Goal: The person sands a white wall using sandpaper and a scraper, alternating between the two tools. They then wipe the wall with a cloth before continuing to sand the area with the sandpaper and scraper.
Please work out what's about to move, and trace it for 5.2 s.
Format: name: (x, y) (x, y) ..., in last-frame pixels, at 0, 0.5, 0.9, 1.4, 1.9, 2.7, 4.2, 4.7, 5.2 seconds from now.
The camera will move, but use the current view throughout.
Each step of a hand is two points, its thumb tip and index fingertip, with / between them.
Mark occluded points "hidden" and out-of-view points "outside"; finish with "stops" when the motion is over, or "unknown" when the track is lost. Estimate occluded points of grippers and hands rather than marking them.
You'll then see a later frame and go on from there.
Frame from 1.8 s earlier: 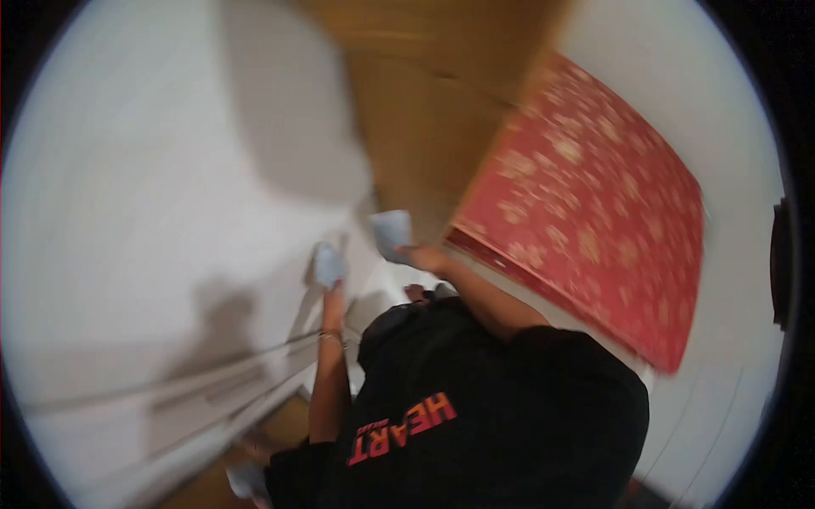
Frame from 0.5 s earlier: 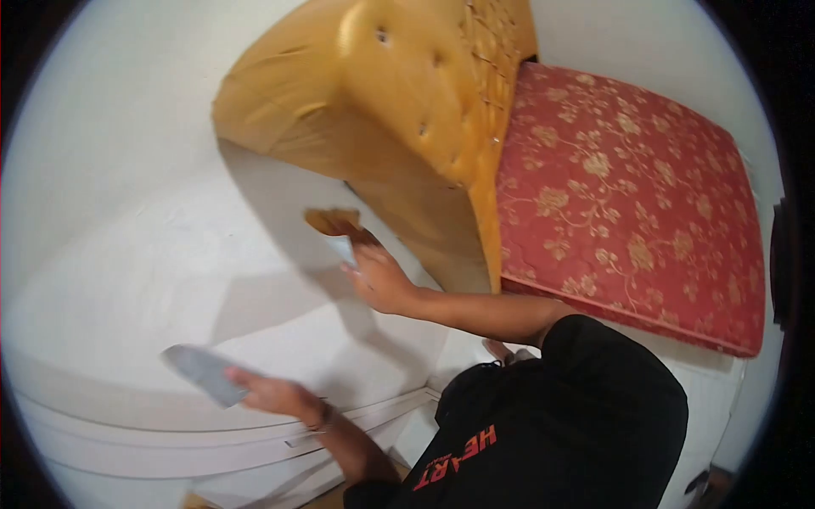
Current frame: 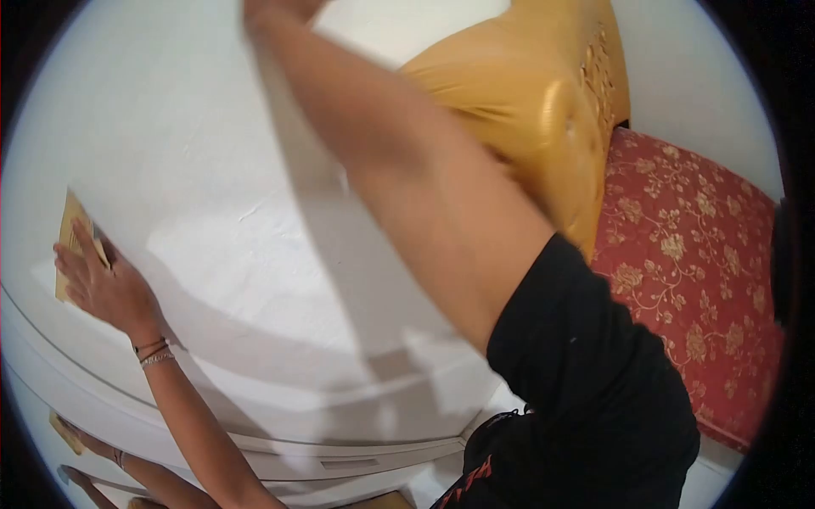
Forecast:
gray and yellow sandpaper sheet: (79, 239) (68, 284) (69, 268) (69, 266) (69, 263) (71, 262) hidden hidden hidden
gray and yellow sandpaper sheet: (356, 106) outside (198, 19) (394, 10) (394, 13) (363, 25) hidden hidden hidden
left hand: (101, 235)/(76, 217) (85, 275)/(62, 265) (89, 264)/(59, 255) (88, 267)/(57, 264) (91, 263)/(62, 258) (92, 263)/(67, 254) (120, 271)/(91, 274) unknown
right hand: outside (219, 15)/(230, 18) (190, 49)/(207, 5) (301, 13)/(321, 12) (290, 6)/outside (306, 34)/(332, 22) (510, 406)/(510, 399) unknown

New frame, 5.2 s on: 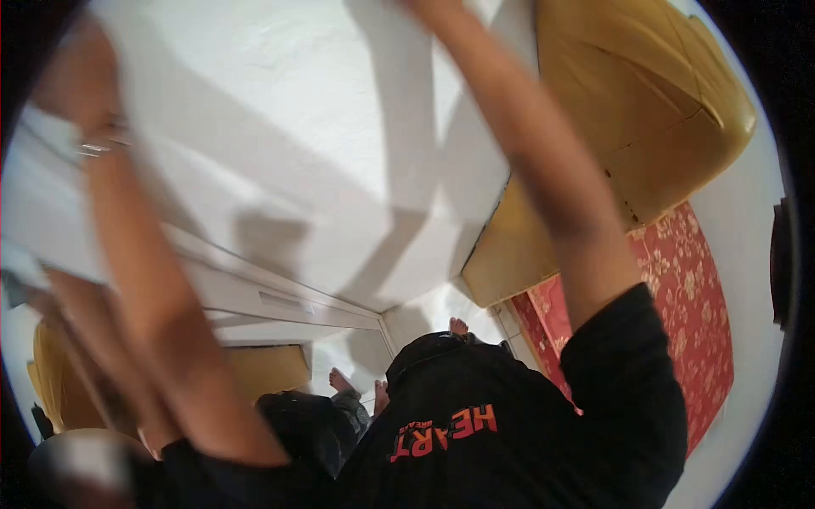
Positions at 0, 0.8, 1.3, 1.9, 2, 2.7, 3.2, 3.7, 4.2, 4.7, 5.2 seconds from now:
gray and yellow sandpaper sheet: hidden (289, 221) (234, 215) (283, 233) (298, 234) (240, 247) (338, 231) (298, 225) (273, 230) (240, 263) (257, 238)
gray and yellow sandpaper sheet: hidden (404, 165) (481, 96) (477, 108) (481, 116) (474, 117) (406, 204) (384, 194) (375, 167) (425, 124) (468, 103)

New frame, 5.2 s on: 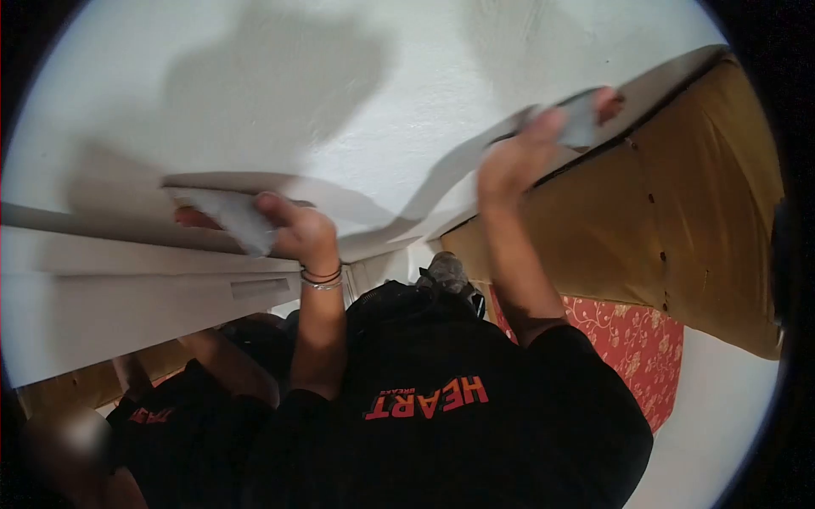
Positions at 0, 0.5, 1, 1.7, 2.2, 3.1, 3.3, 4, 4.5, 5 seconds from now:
gray and yellow sandpaper sheet: (232, 216) (269, 194) (230, 230) (278, 207) (267, 211) (236, 232) (258, 214) (262, 226) (258, 223) (234, 232)
gray and yellow sandpaper sheet: (572, 120) (587, 126) (542, 149) (497, 153) (535, 139) (538, 161) (516, 129) (427, 192) (402, 184) (442, 153)
left hand: (270, 200)/(237, 200) (316, 199)/(261, 187) (274, 207)/(248, 207) (307, 202)/(251, 204) (305, 201)/(255, 201) (271, 213)/(216, 225) (284, 205)/(221, 217) (286, 216)/(222, 222) (277, 209)/(231, 213) (259, 212)/(223, 215)
right hand: (511, 124)/(534, 95) (479, 147)/(541, 132) (495, 152)/(548, 126) (455, 159)/(520, 131) (476, 149)/(527, 113) (492, 164)/(543, 142) (457, 144)/(513, 99) (386, 209)/(402, 172) (364, 201)/(382, 161) (380, 175)/(417, 128)

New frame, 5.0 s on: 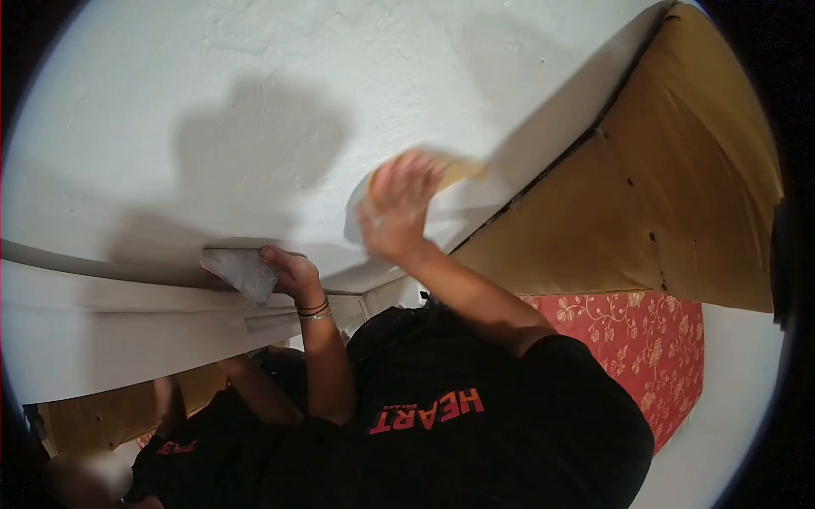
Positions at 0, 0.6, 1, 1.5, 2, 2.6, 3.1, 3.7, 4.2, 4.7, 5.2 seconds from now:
gray and yellow sandpaper sheet: (242, 271) (249, 276) (245, 258) (232, 270) (249, 278) (197, 280) (196, 281) (198, 279) (200, 282) (194, 281) (191, 285)
gray and yellow sandpaper sheet: (416, 178) (369, 228) (452, 171) (481, 99) (395, 165) (539, 131) (482, 82) (501, 57) (535, 177) (530, 107) (530, 158)
left hand: (262, 252)/(230, 257) (269, 260)/(254, 253) (264, 250)/(227, 252) (249, 263)/(229, 253) (285, 255)/(267, 259) (218, 256)/(222, 236) (221, 256)/(208, 247) (227, 252)/(221, 249) (223, 258)/(215, 247) (222, 256)/(206, 249) (217, 257)/(212, 246)
right hand: (364, 206)/(389, 159) (352, 251)/(337, 222) (395, 200)/(419, 155) (392, 130)/(450, 56) (351, 206)/(356, 158) (494, 141)/(517, 134) (452, 125)/(484, 81) (468, 99)/(499, 69) (523, 171)/(508, 161) (507, 134)/(529, 107) (516, 169)/(523, 158)

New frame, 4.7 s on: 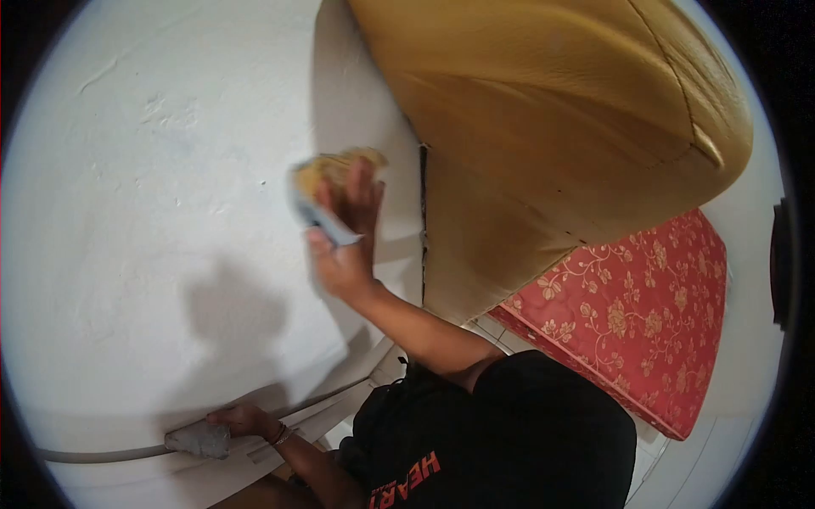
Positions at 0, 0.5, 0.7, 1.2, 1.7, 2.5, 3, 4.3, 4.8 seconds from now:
gray and yellow sandpaper sheet: (200, 439) (200, 442) (201, 442) (201, 439) (201, 439) (213, 434) (217, 432) (222, 426) (225, 422)
gray and yellow sandpaper sheet: (331, 188) (386, 212) (403, 232) (376, 198) (342, 198) (347, 323) (328, 318) (300, 335) (298, 359)
left hand: (210, 413)/(197, 412) (208, 415)/(202, 407) (209, 419)/(202, 409) (209, 417)/(203, 409) (210, 415)/(205, 409) (219, 411)/(211, 401) (223, 409)/(211, 403) (231, 407)/(210, 413) (232, 406)/(214, 409)
right hand: (324, 230)/(333, 187) (374, 234)/(384, 213) (383, 245)/(377, 244) (357, 237)/(375, 206) (326, 253)/(335, 207) (347, 325)/(327, 308) (324, 331)/(301, 315) (304, 351)/(279, 341) (304, 369)/(276, 364)

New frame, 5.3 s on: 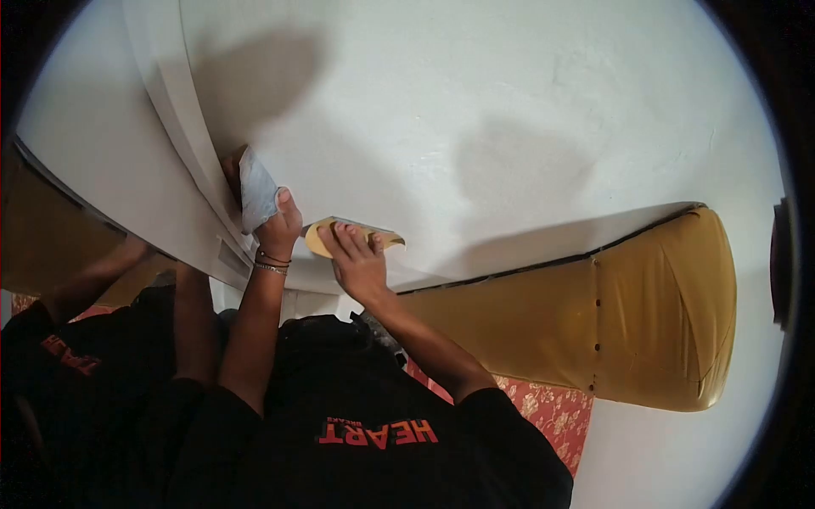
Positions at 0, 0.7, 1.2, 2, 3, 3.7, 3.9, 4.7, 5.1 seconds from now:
gray and yellow sandpaper sheet: (256, 190) (255, 191) (280, 233) (245, 167) (367, 243) (384, 205) (294, 190) (298, 113) (340, 71)
gray and yellow sandpaper sheet: (349, 237) (417, 256) (615, 231) (595, 239) (591, 238) (589, 227) (528, 238) (439, 289) (471, 269)
left hand: (284, 189)/(272, 173) (283, 189)/(262, 171) (299, 229)/(301, 232) (281, 169)/(245, 151) (363, 250)/(375, 220) (365, 237)/(373, 200) (309, 211)/(297, 161) (316, 118)/(288, 87) (349, 107)/(354, 58)
right hand: (344, 250)/(333, 220) (404, 278)/(408, 251) (590, 221)/(603, 210) (571, 232)/(580, 217) (572, 236)/(587, 219) (568, 225)/(582, 221) (511, 234)/(516, 233) (432, 288)/(432, 288) (486, 270)/(473, 260)

